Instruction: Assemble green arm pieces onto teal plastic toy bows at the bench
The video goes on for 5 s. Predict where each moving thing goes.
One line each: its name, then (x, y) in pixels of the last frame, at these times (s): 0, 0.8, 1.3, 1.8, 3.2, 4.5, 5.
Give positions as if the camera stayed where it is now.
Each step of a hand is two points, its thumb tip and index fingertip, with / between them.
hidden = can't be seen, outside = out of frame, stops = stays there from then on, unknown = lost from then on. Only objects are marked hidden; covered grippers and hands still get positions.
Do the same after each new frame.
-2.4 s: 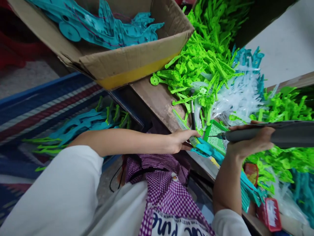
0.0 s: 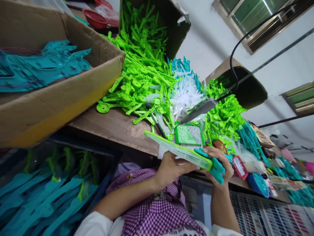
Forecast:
teal plastic toy bow body: (216, 167) (210, 162) (183, 154) (183, 154) (185, 152) (182, 154) (185, 152)
green arm piece with translucent blade: (179, 150) (172, 147) (147, 137) (154, 134) (165, 132) (155, 127) (161, 133)
left hand: (199, 166)/(195, 152) (193, 168)/(190, 151) (154, 150)/(157, 140) (154, 142)/(158, 136) (165, 135)/(166, 134) (156, 127)/(155, 126) (169, 132)/(163, 134)
right hand: (201, 167)/(208, 155) (192, 165)/(201, 153) (158, 158)/(162, 145) (160, 161)/(166, 147) (165, 153)/(171, 147) (157, 157)/(161, 149) (176, 146)/(179, 137)

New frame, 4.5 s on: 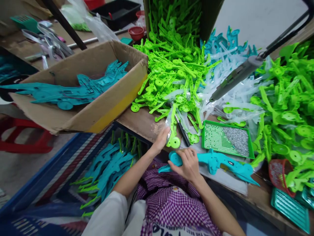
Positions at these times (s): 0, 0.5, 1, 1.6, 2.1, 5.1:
grey electric screwdriver: (235, 78) (235, 78) (235, 78) (235, 78) (235, 78) (260, 124)
green arm piece with translucent blade: (172, 127) (175, 135) (179, 127) (182, 125) (179, 128) (181, 131)
left hand: (171, 127)/(173, 126) (181, 136)/(179, 136) (182, 129)/(183, 127) (182, 126)/(184, 125) (185, 131)/(185, 129) (191, 146)/(177, 128)
right hand: (171, 159)/(175, 152) (191, 153)/(195, 142) (195, 142)/(195, 134) (195, 139)/(197, 131) (196, 142)/(197, 135) (242, 122)/(257, 116)

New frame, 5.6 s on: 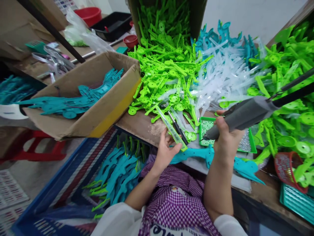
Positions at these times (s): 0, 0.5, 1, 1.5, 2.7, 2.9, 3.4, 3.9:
grey electric screwdriver: (240, 117) (238, 113) (249, 117) (193, 110) (191, 130) (186, 132) (184, 130) (187, 131)
green arm piece with translucent blade: (171, 129) (164, 131) (169, 132) (163, 128) (164, 133) stops
left hand: (181, 144)/(169, 127) (184, 145)/(170, 129) (174, 142)/(172, 128) (165, 136)/(161, 126) (172, 146)/(174, 138) stops
right hand: (217, 117)/(218, 115) (215, 113)/(216, 111) (230, 118)/(219, 111) (183, 116)/(178, 115) (180, 136)/(175, 129) (172, 137)/(171, 133) (168, 134)/(170, 134) (173, 136)/(174, 134)

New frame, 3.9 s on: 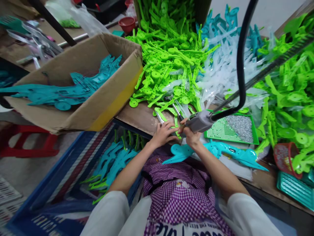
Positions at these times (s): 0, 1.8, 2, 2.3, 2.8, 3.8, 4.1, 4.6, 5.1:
grey electric screwdriver: (197, 123) (165, 117) (182, 111) (220, 96) (244, 78) stops
green arm piece with translucent blade: (168, 125) (161, 131) (162, 130) (167, 132) (167, 128) (170, 126) (170, 126) (170, 127) (174, 129)
left hand: (177, 139)/(179, 129) (167, 139)/(165, 130) (167, 140)/(166, 129) (170, 139)/(170, 127) (183, 139)/(183, 130) (182, 140)/(183, 131) (182, 140)/(182, 131) (181, 141)/(183, 130) (177, 145)/(182, 123)
right hand: (185, 127)/(183, 125) (157, 124)/(162, 125) unknown

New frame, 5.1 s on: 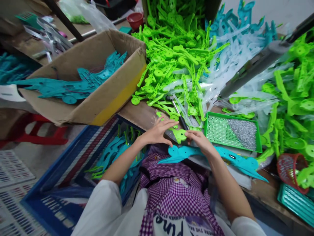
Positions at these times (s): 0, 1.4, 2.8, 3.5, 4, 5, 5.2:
green arm piece with translucent blade: (173, 129) (169, 126) (178, 123) (194, 115) (200, 116) (207, 120) (208, 120)
left hand: (174, 146)/(181, 125) (170, 133)/(167, 124) (188, 140)/(182, 125) (192, 143)/(194, 125) (195, 145)/(198, 132) (197, 139)/(201, 126) (198, 140)/(201, 127)
right hand: (184, 133)/(181, 133) (177, 140)/(178, 131) (189, 143)/(188, 139) (190, 138)/(190, 126) (195, 141)/(190, 131) (202, 139)/(195, 132) (202, 139)/(195, 132)

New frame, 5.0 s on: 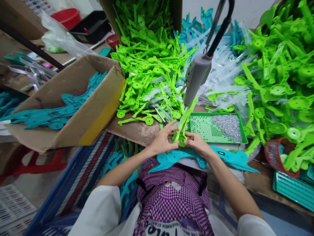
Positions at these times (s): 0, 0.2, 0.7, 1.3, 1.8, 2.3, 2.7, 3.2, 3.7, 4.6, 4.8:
green arm piece with translucent blade: (184, 123) (186, 122) (181, 118) (171, 121) (155, 128) (154, 134) (154, 133) (155, 134) (155, 134) (159, 133) (159, 133)
left hand: (178, 143)/(180, 130) (180, 144)/(181, 131) (181, 142)/(172, 126) (175, 143)/(170, 123) (165, 131)/(158, 124) (166, 140)/(162, 136) (164, 139)/(161, 136) (166, 141)/(163, 137) (164, 139)/(160, 138) (169, 140)/(165, 135) (169, 141)/(165, 136)
right hand: (183, 142)/(177, 136) (183, 142)/(177, 136) (178, 140)/(178, 126) (177, 142)/(175, 130) (175, 144)/(174, 136) (176, 146)/(175, 138) (178, 144)/(176, 144) (180, 143)/(180, 146) (177, 143)/(177, 145) (172, 143)/(170, 140) (172, 142)/(171, 141)

